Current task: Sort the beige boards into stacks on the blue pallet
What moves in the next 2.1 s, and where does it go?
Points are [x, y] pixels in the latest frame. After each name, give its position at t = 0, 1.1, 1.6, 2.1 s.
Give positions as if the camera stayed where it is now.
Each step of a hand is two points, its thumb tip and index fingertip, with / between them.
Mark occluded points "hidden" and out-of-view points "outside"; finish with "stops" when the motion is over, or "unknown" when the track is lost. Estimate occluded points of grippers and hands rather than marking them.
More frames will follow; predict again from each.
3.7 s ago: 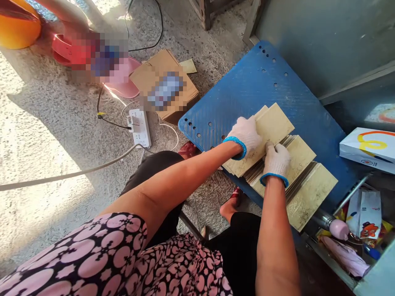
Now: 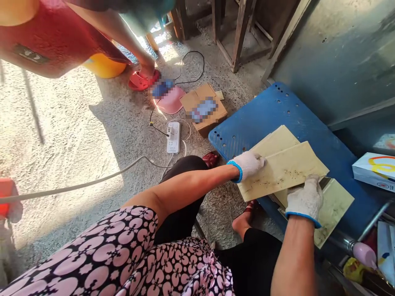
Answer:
beige board: [283, 171] [274, 152] [274, 150] [275, 149]
left hand: [262, 158]/[260, 165] [264, 149]/[260, 152] [265, 145]/[262, 140] [268, 153]/[264, 147]
right hand: [309, 174]/[303, 174] [281, 159]/[276, 159] [281, 158]/[280, 164] unknown

